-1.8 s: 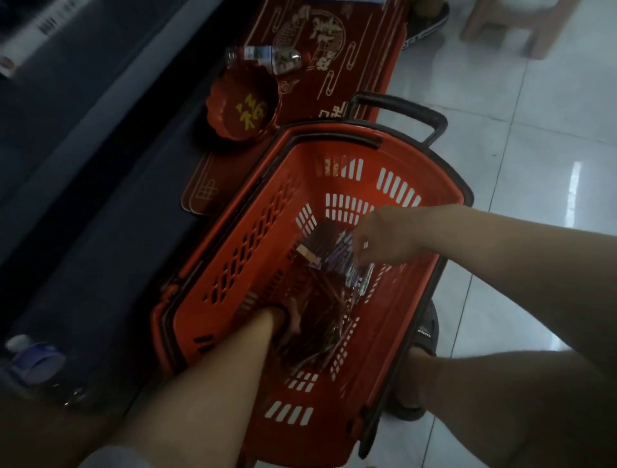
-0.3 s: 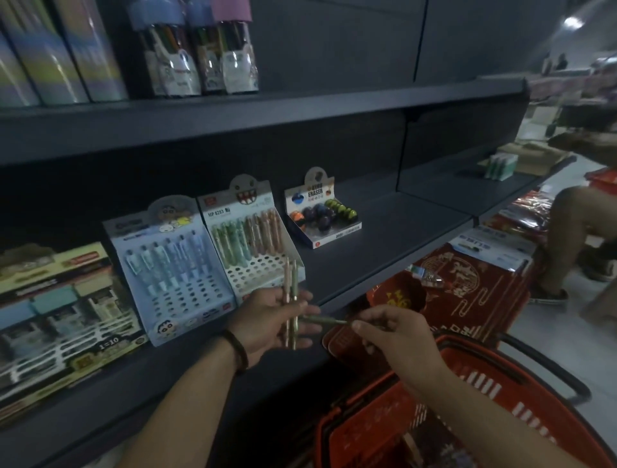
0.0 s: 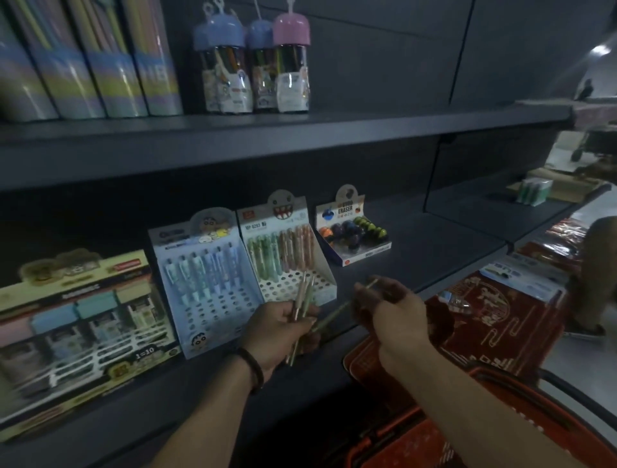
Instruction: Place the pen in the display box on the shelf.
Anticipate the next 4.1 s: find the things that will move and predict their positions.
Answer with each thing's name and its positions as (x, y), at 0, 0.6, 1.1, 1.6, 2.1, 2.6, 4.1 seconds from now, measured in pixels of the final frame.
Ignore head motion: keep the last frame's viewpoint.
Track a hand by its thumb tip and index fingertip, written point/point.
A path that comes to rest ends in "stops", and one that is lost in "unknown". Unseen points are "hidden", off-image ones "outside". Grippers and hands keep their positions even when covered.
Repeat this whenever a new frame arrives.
green pen: (337, 311) (271, 266) (261, 258) (256, 264) hidden hidden hidden
light green pen: (303, 317) (237, 279) (222, 279) (228, 276) (244, 269) (286, 256) hidden
pink pen: (296, 314) (231, 280) (215, 273) (217, 273) (237, 311) (239, 346) (249, 308)
left hand: (310, 321)/(316, 316) (243, 292)/(252, 291) (228, 273)/(237, 270) (231, 265)/(240, 266) (240, 266)/(249, 260) (226, 262)/(241, 261) (209, 236)/(218, 246)
right hand: (355, 287)/(363, 281) (283, 235)/(286, 225) (269, 240)/(263, 225) (259, 247)/(252, 231) (266, 290)/(269, 294) (306, 243)/(305, 255) (282, 302)/(275, 311)

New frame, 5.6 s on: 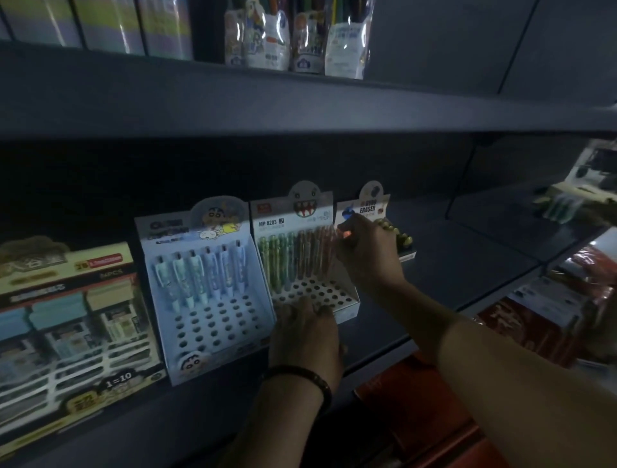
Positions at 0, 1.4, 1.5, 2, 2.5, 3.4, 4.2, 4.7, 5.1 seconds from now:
green pen: hidden hidden hidden hidden hidden (462, 439) (443, 401) (379, 320) (304, 269)
light green pen: hidden hidden hidden hidden hidden (451, 451) (370, 386) (323, 357) (247, 318)
pale teal pen: hidden hidden hidden hidden hidden (444, 432) (360, 380) (314, 354) (240, 309)
left hand: (343, 340)/(327, 313) outside outside outside outside (466, 437)/(478, 440) (389, 379)/(388, 380) (340, 347)/(348, 346) (258, 302)/(272, 307)
right hand: (343, 235)/(339, 230) outside outside outside outside (464, 466)/outside (479, 403)/(471, 405) (399, 305)/(393, 304) (330, 255)/(322, 261)

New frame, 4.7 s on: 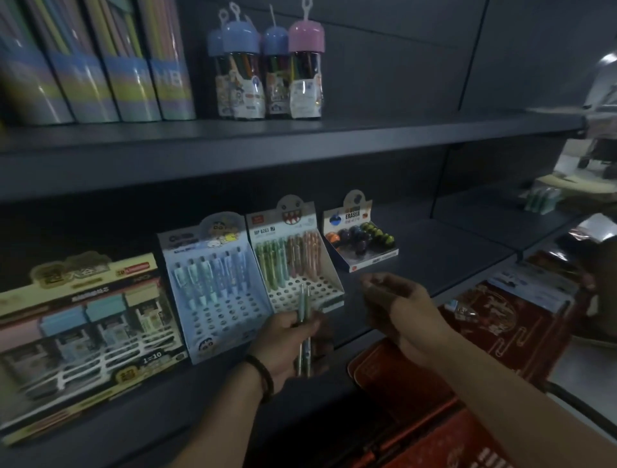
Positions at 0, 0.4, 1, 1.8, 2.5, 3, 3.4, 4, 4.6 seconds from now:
green pen: (349, 297) (289, 263) (269, 269) hidden hidden hidden hidden hidden hidden
light green pen: (308, 330) (247, 305) (241, 289) (255, 295) (298, 269) (281, 269) (278, 268) hidden hidden
pale teal pen: (300, 328) (241, 298) (233, 288) (240, 286) (243, 288) (247, 278) (244, 274) (264, 294) (292, 276)
left hand: (320, 321)/(327, 321) (255, 292)/(266, 296) (243, 286)/(254, 286) (252, 279)/(263, 278) (252, 282)/(264, 288) (245, 280)/(248, 279) (244, 274)/(245, 272) (257, 272)/(254, 270) (269, 276)/(275, 286)
right hand: (364, 285)/(358, 284) (309, 250)/(303, 256) (279, 248)/(278, 259) (273, 318)/(275, 331) (317, 251)/(321, 252) (297, 244)/(295, 241) (285, 245)/(283, 244) (282, 286)/(281, 302) (324, 270)/(325, 270)

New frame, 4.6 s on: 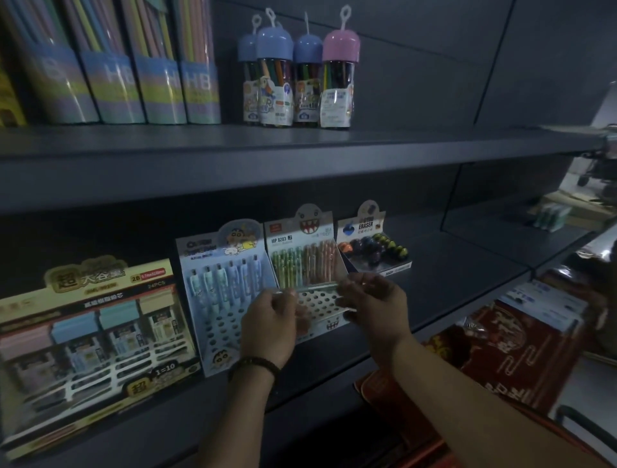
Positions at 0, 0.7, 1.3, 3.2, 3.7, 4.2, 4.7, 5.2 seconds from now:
pale teal pen: (313, 289) (315, 261) (310, 269) hidden hidden hidden hidden hidden
green pen: hidden hidden hidden hidden outside (454, 402) (434, 393) (383, 339)
pink pen: hidden hidden hidden hidden outside (436, 371) (384, 328) (328, 324)
pink pen: hidden hidden hidden hidden outside (431, 414) (385, 373) (319, 370)
left hand: (291, 288)/(296, 298) (333, 338)/(310, 321) (332, 335)/(313, 319) outside outside (452, 405)/(459, 403) (402, 357)/(411, 350) (335, 352)/(343, 346)
right hand: (347, 283)/(347, 284) (326, 242)/(320, 235) (327, 259)/(313, 249) outside outside (461, 445)/(469, 452) (459, 423)/(453, 432) (424, 320)/(422, 316)

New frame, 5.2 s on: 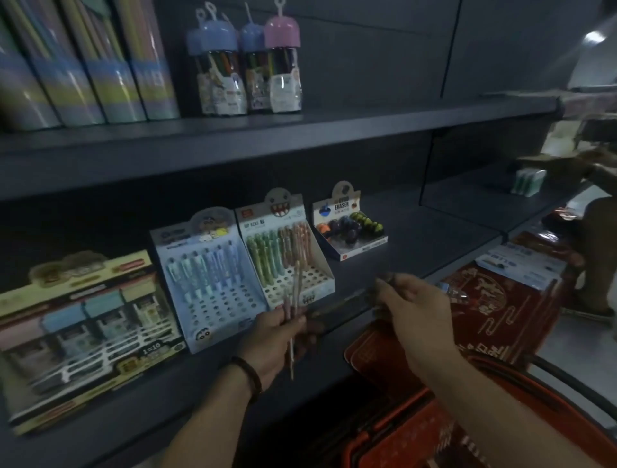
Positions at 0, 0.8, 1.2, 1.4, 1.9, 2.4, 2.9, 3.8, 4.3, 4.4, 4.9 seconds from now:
green pen: (342, 302) (268, 266) (260, 259) (261, 259) (259, 266) hidden hidden hidden hidden hidden hidden
pink pen: (296, 294) (230, 271) (229, 271) (225, 271) (234, 269) (280, 268) (298, 255) (285, 250) hidden hidden hidden
pink pen: (289, 336) (227, 308) (225, 309) (226, 308) (229, 307) (264, 311) (264, 314) (258, 295) (273, 280) (280, 282) (295, 269)
left hand: (302, 318)/(311, 313) (234, 290)/(244, 283) (231, 287)/(241, 282) (228, 286)/(240, 282) (234, 287)/(243, 283) (274, 293)/(284, 288) (274, 290)/(282, 289) (263, 277)/(262, 276) (270, 273)/(275, 269) (272, 275)/(277, 274) (265, 278)/(267, 270)
right hand: (378, 281)/(376, 278) (276, 238)/(274, 235) (266, 237)/(261, 230) (268, 237)/(265, 230) (265, 250)/(257, 254) (281, 245)/(286, 249) (316, 225)/(309, 223) (293, 229)/(287, 239) (295, 292)/(298, 304) (301, 299)/(302, 310) (326, 260)/(323, 267)

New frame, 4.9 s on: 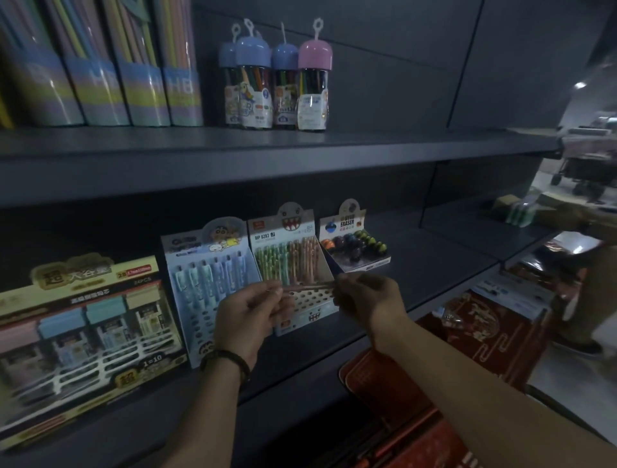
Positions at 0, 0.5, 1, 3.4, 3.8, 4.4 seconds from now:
pink pen: (308, 287) (317, 260) (307, 259) hidden hidden hidden
left hand: (279, 294)/(281, 286) (309, 314)/(300, 294) (327, 334)/(302, 306) unknown
right hand: (340, 279)/(336, 286) (338, 238)/(335, 232) (319, 240)/(309, 236) outside outside outside

